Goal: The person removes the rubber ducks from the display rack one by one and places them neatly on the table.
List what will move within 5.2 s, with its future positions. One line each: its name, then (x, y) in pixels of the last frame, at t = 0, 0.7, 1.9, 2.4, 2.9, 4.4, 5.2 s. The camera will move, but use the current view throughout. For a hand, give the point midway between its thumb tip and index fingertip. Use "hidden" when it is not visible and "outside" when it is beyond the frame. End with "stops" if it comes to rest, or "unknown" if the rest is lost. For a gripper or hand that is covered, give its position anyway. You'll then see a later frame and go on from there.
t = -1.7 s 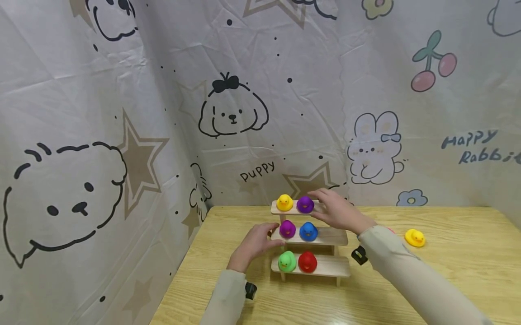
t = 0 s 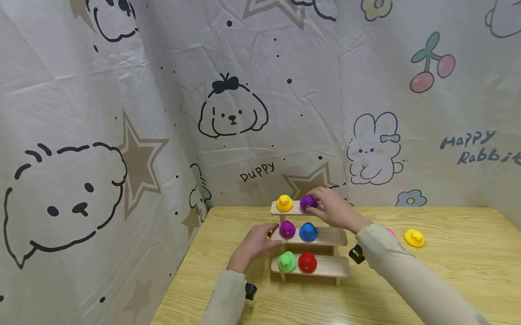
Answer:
purple rubber duck: (309, 204) (322, 204) (356, 211) (365, 218) (368, 225) (373, 250) (371, 253)
right hand: (304, 204) (317, 203) (351, 211) (359, 219) (362, 224) (367, 248) (366, 252)

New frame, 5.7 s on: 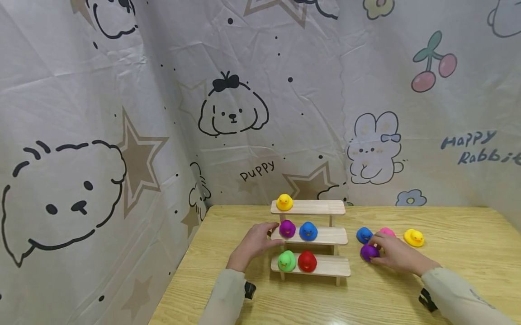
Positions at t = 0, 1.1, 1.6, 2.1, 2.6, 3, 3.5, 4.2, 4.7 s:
right hand: (365, 252) (363, 244) (352, 240) (345, 236) (338, 233) (329, 232) (318, 230) (305, 230) (304, 230)

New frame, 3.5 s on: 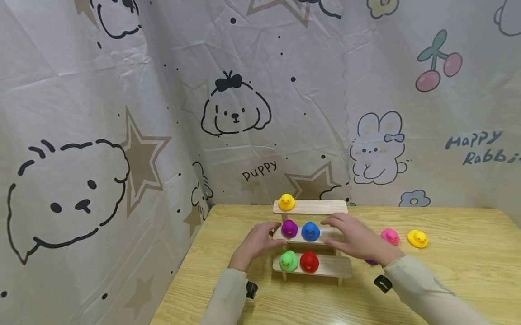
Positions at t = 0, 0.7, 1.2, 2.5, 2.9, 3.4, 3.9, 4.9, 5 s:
blue rubber duck: (310, 232) (311, 232) (311, 232) (326, 232) (340, 230) (359, 233) (379, 236) (394, 247) (394, 249)
right hand: (320, 231) (307, 230) (306, 230) (322, 230) (336, 228) (355, 231) (373, 234) (388, 245) (388, 246)

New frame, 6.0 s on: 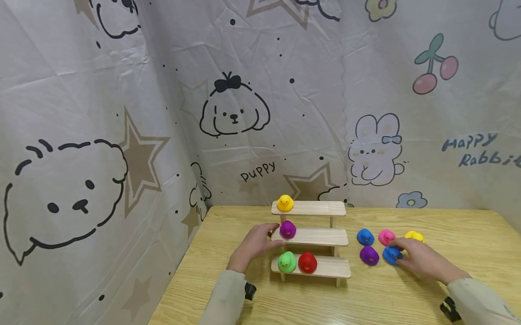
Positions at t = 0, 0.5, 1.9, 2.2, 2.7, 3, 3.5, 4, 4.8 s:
right hand: (386, 252) (386, 254) (368, 251) (360, 254) (347, 257) (337, 258) (321, 259) (305, 260) (302, 262)

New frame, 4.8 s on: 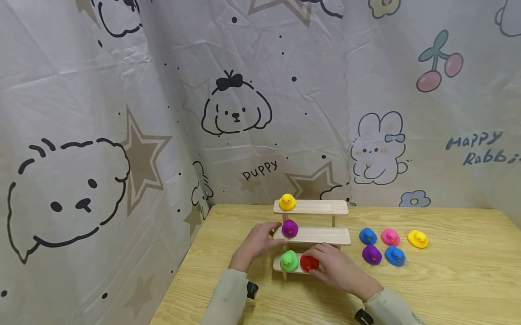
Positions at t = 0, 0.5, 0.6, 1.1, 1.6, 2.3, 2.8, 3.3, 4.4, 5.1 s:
red rubber duck: (309, 263) (310, 262) (310, 262) (313, 263) (323, 261) (341, 257) (355, 257) (369, 256) (403, 253) (419, 254)
right hand: (305, 261) (305, 261) (305, 261) (309, 260) (320, 258) (338, 254) (352, 254) (365, 254) (398, 250) (412, 254)

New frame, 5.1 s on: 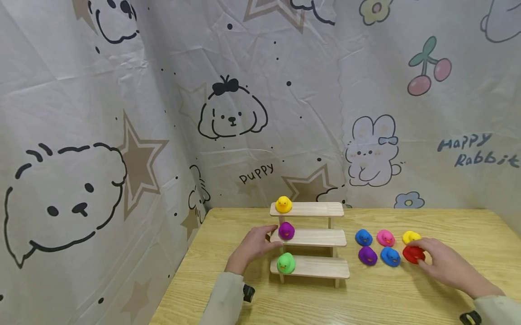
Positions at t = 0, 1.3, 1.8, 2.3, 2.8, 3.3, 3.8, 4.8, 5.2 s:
right hand: (407, 254) (412, 258) (412, 258) (405, 254) (390, 248) (373, 240) (349, 231) (312, 219) (299, 212)

